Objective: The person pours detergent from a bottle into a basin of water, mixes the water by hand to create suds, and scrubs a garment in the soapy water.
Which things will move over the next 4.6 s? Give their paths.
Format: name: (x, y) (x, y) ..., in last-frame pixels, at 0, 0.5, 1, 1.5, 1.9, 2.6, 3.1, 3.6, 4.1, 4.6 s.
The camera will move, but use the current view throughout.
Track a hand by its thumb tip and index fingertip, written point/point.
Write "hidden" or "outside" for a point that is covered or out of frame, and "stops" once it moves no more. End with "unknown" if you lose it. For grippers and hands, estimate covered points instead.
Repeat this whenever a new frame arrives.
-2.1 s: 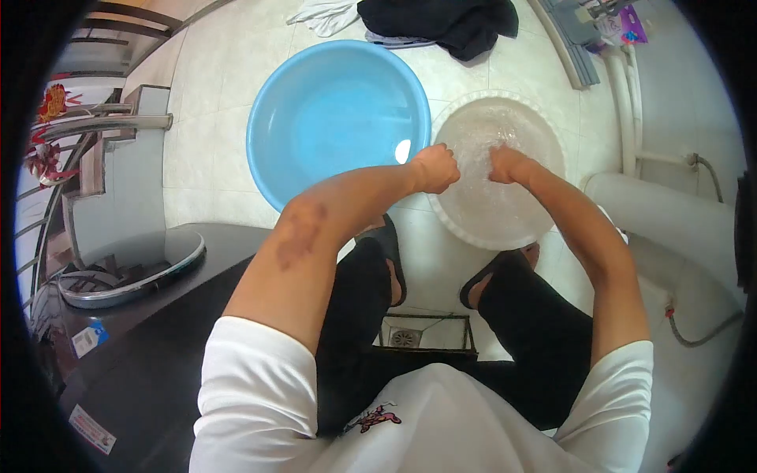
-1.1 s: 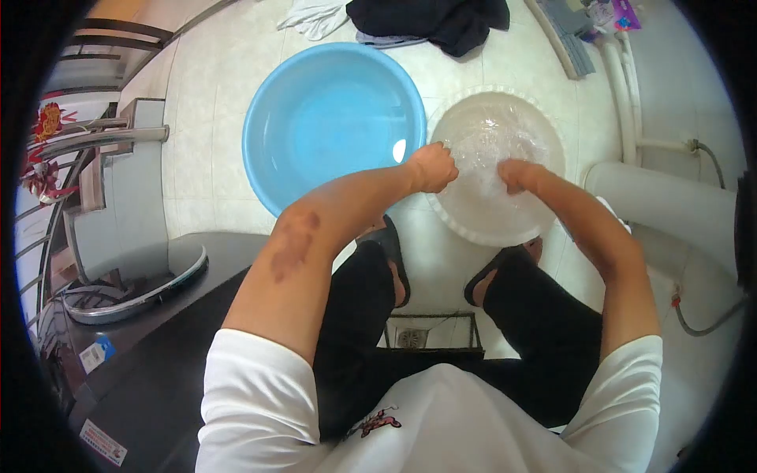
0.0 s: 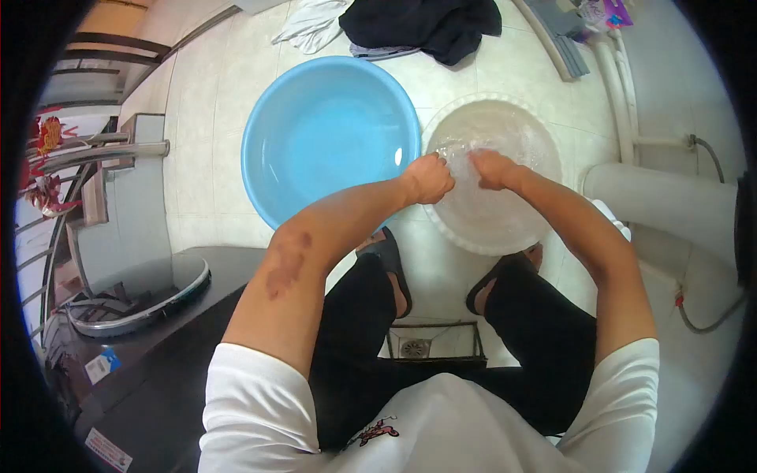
purple-gray underwear: (381, 53) (381, 53) (381, 53) (381, 53) (381, 53) (381, 53) (381, 53) (381, 53) (376, 53) (416, 24)
left hand: (438, 192)/(434, 188) (438, 193)/(434, 188) (438, 193)/(434, 187) (438, 192)/(436, 189) (437, 190)/(435, 186) (438, 193)/(436, 187) (446, 198)/(444, 192) (464, 166)/(479, 161) (421, 71)/(410, 56) (417, 21)/(430, 14)
right hand: (481, 186)/(474, 168) (491, 182)/(485, 164) (495, 182)/(494, 165) (470, 191)/(472, 182) (492, 197)/(491, 184) (476, 189)/(476, 174) (497, 196)/(493, 183) (521, 189)/(499, 174) (506, 162)/(493, 153) (526, 150)/(515, 134)

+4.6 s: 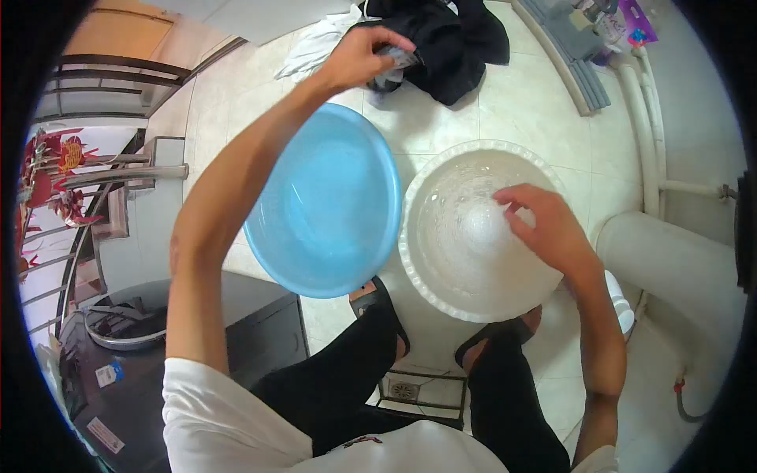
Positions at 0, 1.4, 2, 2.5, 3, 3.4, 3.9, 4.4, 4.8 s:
purple-gray underwear: (393, 66) (478, 250) (476, 217) (475, 214) (475, 236) (489, 254) (489, 258) (479, 243) (481, 226)
left hand: (390, 64)/(406, 53) (458, 258)/(487, 230) (466, 248)/(480, 213) (462, 244)/(474, 214) (458, 248)/(462, 236) (478, 232)/(480, 218) (479, 228)/(472, 219) (470, 210)/(461, 189) (445, 239)/(458, 221)
right hand: (510, 222)/(499, 203) (499, 265)/(507, 220) (480, 256)/(484, 217) (490, 263)/(491, 248) (489, 259)/(491, 244) (519, 240)/(519, 231) (544, 211)/(547, 227) (512, 214)/(519, 202) (497, 260)/(500, 248)

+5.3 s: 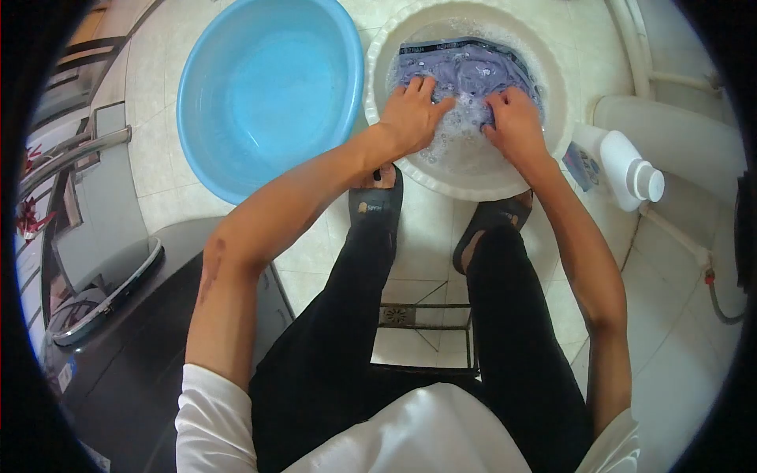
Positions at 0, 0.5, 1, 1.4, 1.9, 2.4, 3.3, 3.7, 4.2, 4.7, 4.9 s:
purple-gray underwear: (467, 74) (469, 86) (494, 89) (486, 99) (501, 87) (478, 106) (463, 105) (490, 116) (457, 89) (455, 90) (456, 155)
left hand: (428, 125)/(452, 99) (427, 111)/(427, 98) (433, 75)/(427, 64) (472, 109)/(472, 91) (456, 48)/(451, 49) (429, 95)/(424, 88) (445, 75)/(470, 80) (431, 77)/(459, 77) (436, 84)/(457, 88) (449, 86)/(466, 95) (445, 77)/(464, 82)
right hand: (492, 125)/(492, 102) (506, 114)/(504, 109) (573, 77)/(560, 89) (533, 86)/(530, 77) (559, 66)/(545, 68) (524, 100)/(523, 94) (464, 61)/(473, 69) (418, 79)/(432, 90) (415, 92)/(423, 103) (421, 97)/(433, 109) (427, 83)/(433, 92)

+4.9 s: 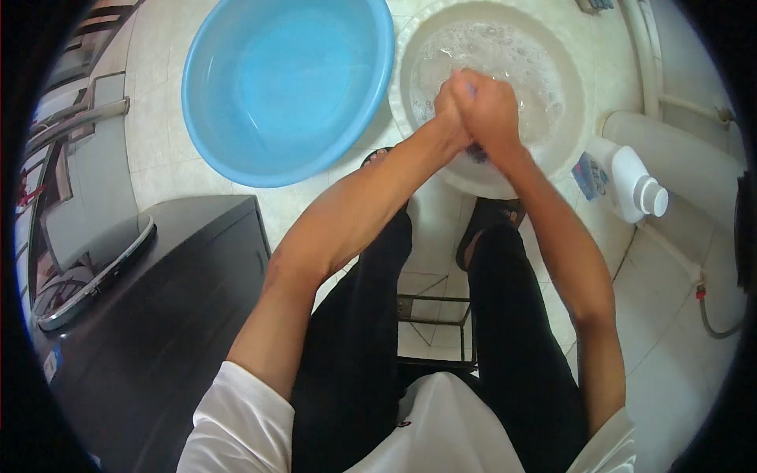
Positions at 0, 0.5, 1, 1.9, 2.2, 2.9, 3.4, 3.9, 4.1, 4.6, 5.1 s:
purple-gray underwear: (475, 151) (478, 93) (486, 97) (480, 88) (486, 122) (493, 105) (492, 101) (497, 116) (475, 104) (473, 100) (470, 100)
left hand: (471, 73)/(490, 81) (449, 90)/(467, 89) (467, 87)/(478, 91) (450, 118)/(452, 104) (470, 86)/(480, 69) (477, 77)/(468, 81) (472, 77)/(477, 81) (473, 69)/(498, 82) (465, 62)/(489, 67) (464, 66)/(487, 69) (463, 66)/(481, 71)
right hand: (457, 77)/(459, 86) (448, 96)/(454, 108) (453, 93)/(462, 110) (503, 110)/(518, 119) (502, 95)/(508, 97) (481, 109)/(482, 92) (493, 69)/(501, 69) (460, 65)/(470, 81) (464, 48)/(468, 63) (473, 48)/(475, 65) (472, 48)/(473, 66)

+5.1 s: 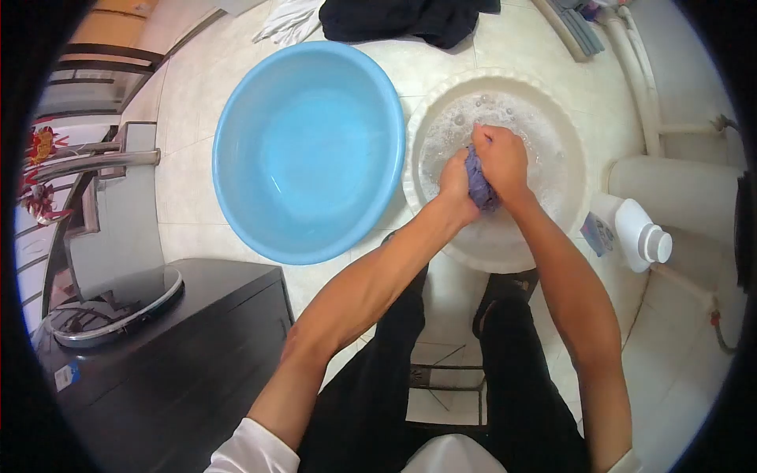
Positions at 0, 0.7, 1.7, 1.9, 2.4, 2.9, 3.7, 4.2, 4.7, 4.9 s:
purple-gray underwear: (478, 180) (523, 177) (484, 164) (492, 163) (500, 160) (528, 165) (506, 156) (478, 150) (481, 145) (485, 146)
left hand: (469, 146)/(485, 150) (462, 142)/(482, 149) (502, 184)/(512, 148) (497, 188)/(495, 144) (492, 168)/(489, 159) (523, 170)/(519, 147) (488, 133)/(500, 141) (460, 123)/(489, 135) (463, 121)/(485, 133) (478, 127)/(498, 141)
right hand: (476, 128)/(479, 145) (466, 146)/(473, 159) (519, 167)/(517, 152) (510, 179)/(507, 153) (530, 188)/(530, 169) (550, 130)/(544, 138) (545, 137)/(536, 139) (444, 169)/(464, 180) (452, 160)/(466, 172) (462, 152)/(473, 163)

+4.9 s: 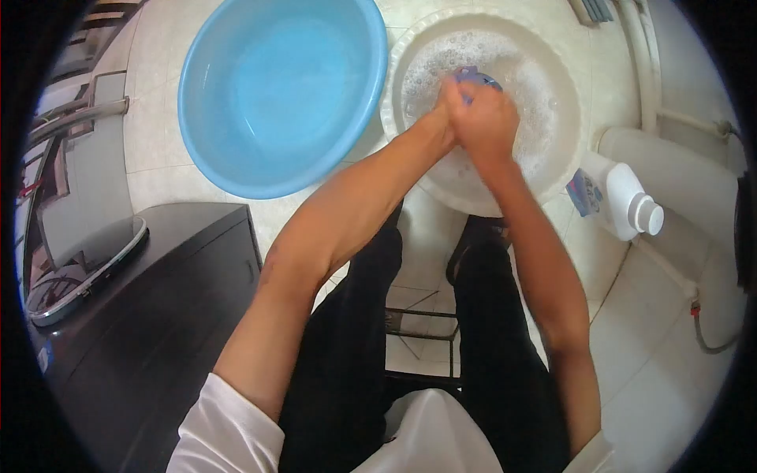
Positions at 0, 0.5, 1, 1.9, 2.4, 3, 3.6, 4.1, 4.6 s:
purple-gray underwear: (475, 80) (472, 97) (473, 97) (496, 115) (507, 105) (477, 113) (486, 102) (487, 116) (507, 110)
left hand: (468, 61)/(490, 78) (464, 76)/(484, 92) (459, 75)/(477, 86) (486, 80)/(507, 91) (485, 124)/(471, 100) (476, 126)/(469, 86) (482, 128)/(471, 107) (464, 96)/(455, 83) (450, 59)/(503, 84)
right hand: (449, 82)/(460, 96) (426, 112)/(436, 122) (432, 104)/(441, 116) (509, 60)/(512, 78) (549, 112)/(554, 118) (482, 125)/(480, 89) (493, 125)/(496, 103) (511, 83)/(514, 81) (521, 50)/(510, 71)

